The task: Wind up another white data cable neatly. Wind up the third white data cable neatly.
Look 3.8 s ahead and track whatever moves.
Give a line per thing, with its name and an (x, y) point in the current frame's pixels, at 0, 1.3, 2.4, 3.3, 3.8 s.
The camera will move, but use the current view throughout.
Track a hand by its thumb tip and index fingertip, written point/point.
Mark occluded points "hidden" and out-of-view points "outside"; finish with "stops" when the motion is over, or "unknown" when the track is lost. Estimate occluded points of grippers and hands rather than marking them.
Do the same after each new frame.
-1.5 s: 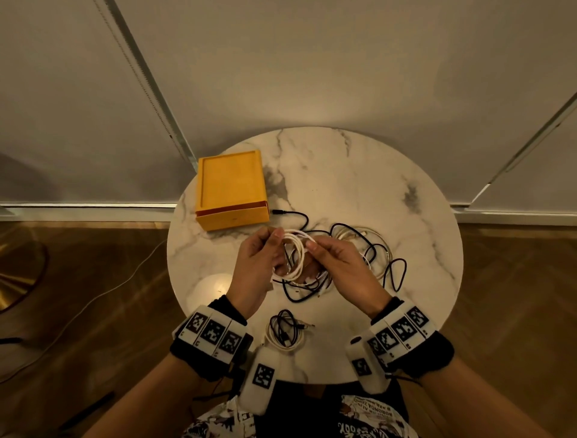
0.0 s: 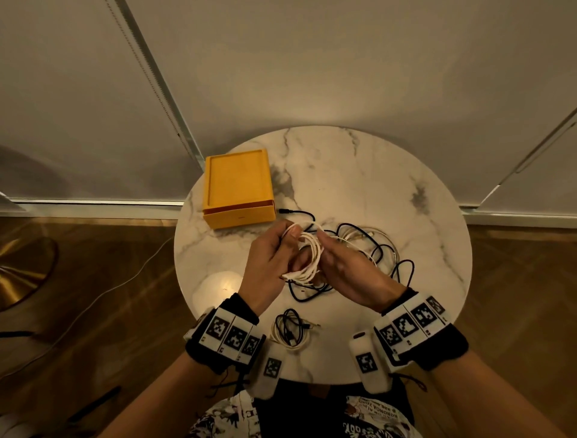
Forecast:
white data cable: (305, 257) (306, 261) (287, 316) (291, 325) (293, 325)
left hand: (298, 225)/(305, 239) (316, 230)/(314, 228) (277, 312)/(277, 308) (295, 334)/(290, 302) (270, 250)/(277, 244)
right hand: (313, 230)/(294, 258) (305, 256)/(298, 270) (301, 320)/(299, 312) (306, 317)/(306, 317) (342, 309)/(341, 309)

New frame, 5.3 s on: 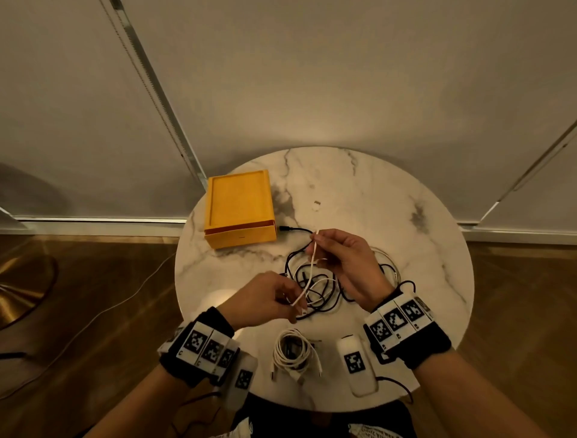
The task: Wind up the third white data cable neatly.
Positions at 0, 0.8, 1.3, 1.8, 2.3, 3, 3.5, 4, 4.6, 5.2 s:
white data cable: (310, 275) (317, 265) (314, 236) (286, 276) (297, 282) (314, 285) (286, 276) (287, 264) (286, 298) (300, 293)
left hand: (300, 313)/(306, 308) (314, 270)/(321, 290) (282, 236)/(303, 239) (287, 227)/(307, 217) (300, 269)/(295, 281) (316, 293)/(338, 304) (296, 251)/(326, 260) (297, 253)/(312, 249) (297, 283)/(300, 311) (294, 284)/(306, 278)
right hand: (317, 237)/(311, 237) (327, 246)/(327, 250) (324, 252)/(310, 261) (286, 285)/(277, 311) (306, 289)/(300, 289) (329, 252)/(321, 251) (312, 257)/(300, 255) (287, 304)/(293, 324) (299, 289)/(303, 282) (304, 284)/(310, 279)

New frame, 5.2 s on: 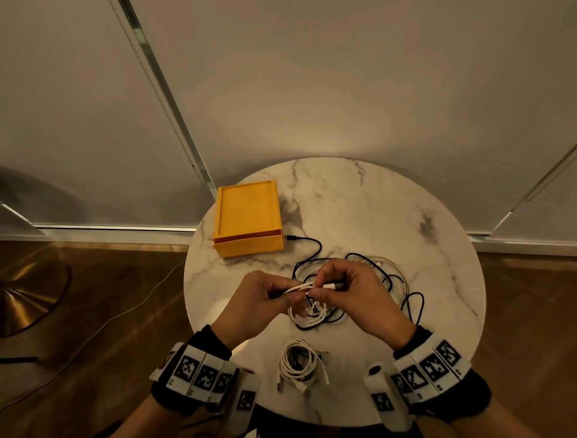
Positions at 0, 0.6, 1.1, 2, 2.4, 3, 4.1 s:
white data cable: (307, 303) (307, 299) (309, 295) (302, 301) (311, 310) (312, 311) (306, 325)
left hand: (300, 294)/(312, 288) (300, 286)/(313, 277) (295, 281)/(304, 274) (297, 276)/(311, 287) (295, 292)/(309, 291) (300, 289)/(310, 296) (295, 313)/(301, 310)
right hand: (311, 294)/(316, 289) (313, 291)/(309, 285) (318, 273)/(317, 261) (309, 287)/(308, 288) (312, 292)/(312, 299) (318, 290)/(317, 298) (312, 309)/(309, 313)

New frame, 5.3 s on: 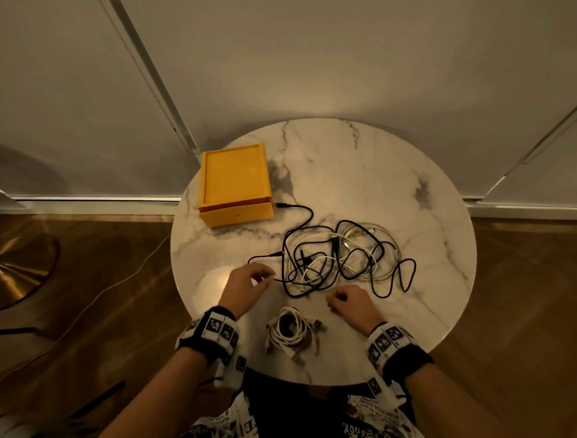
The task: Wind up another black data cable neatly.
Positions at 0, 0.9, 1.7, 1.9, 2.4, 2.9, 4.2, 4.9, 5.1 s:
black data cable: (350, 248) (281, 212) (297, 201) (311, 152) (356, 124) (372, 144) (382, 156) (428, 21) outside
black data cable: (298, 269) (298, 269) (298, 269) (298, 269) (305, 215) (324, 228) (326, 235) (376, 238) (376, 238)
left hand: (272, 278)/(275, 275) (274, 178)/(260, 135) (253, 168)/(247, 193) (295, 232)/(275, 241) (290, 207)/(270, 209) (328, 166)/(310, 109) (306, 195)/(308, 189) (348, 160)/(350, 176) (357, 67)/(366, 94)
right hand: (327, 296)/(329, 307) (296, 229)/(300, 230) (315, 244)/(315, 248) (327, 197)/(325, 208) (385, 126)/(381, 136) (386, 95)/(386, 104) (437, 155)/(449, 146) (529, 43)/(560, 24) (472, 117)/(477, 114)

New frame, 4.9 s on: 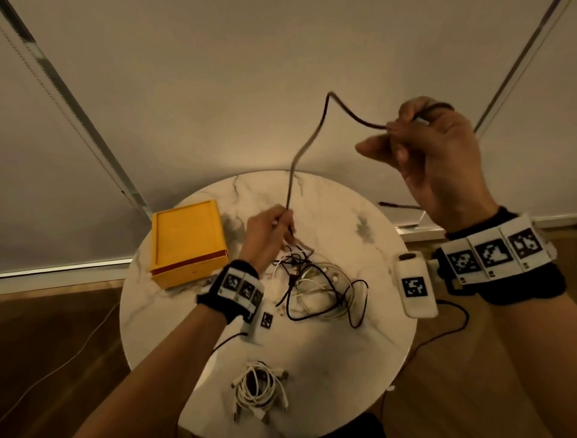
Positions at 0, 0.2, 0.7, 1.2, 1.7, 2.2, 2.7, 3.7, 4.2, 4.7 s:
black data cable: (325, 113) (298, 85) (288, 163) (238, 231) (288, 191) (233, 175) (264, 212) (330, 180) (347, 246) (258, 272)
left hand: (289, 213)/(293, 227) (280, 144)/(289, 164) (271, 123)/(273, 123) (220, 166)/(223, 165) (280, 169)/(266, 201) (189, 109)/(194, 148) (271, 189)/(263, 206) (306, 341)/(300, 337) (247, 294)/(238, 314) (251, 261)/(252, 289)
right hand: (390, 130)/(402, 121) (371, 176)/(373, 174) (306, 244)/(315, 195) (313, 237)/(312, 246) (301, 206)/(305, 189) (313, 325)/(317, 319) (291, 228)/(296, 187) (348, 160)/(347, 157) (375, 222)/(378, 217) (267, 270)/(267, 276)

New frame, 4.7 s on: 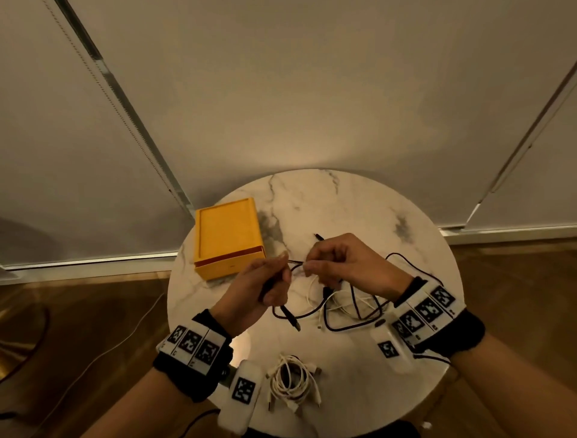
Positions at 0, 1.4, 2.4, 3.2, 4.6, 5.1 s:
black data cable: (296, 266) (300, 301) (311, 306) (315, 294) (278, 262) (275, 244)
left hand: (289, 255)/(290, 283) (302, 283)/(304, 319) (326, 302)/(360, 316) (314, 280)/(302, 311) (278, 242)/(301, 225) (286, 244)/(298, 235)
right hand: (304, 265)/(304, 271) (303, 299)/(303, 296) (317, 269)/(309, 268) (315, 299)/(312, 300) (292, 305)/(287, 310) (307, 285)/(303, 297)

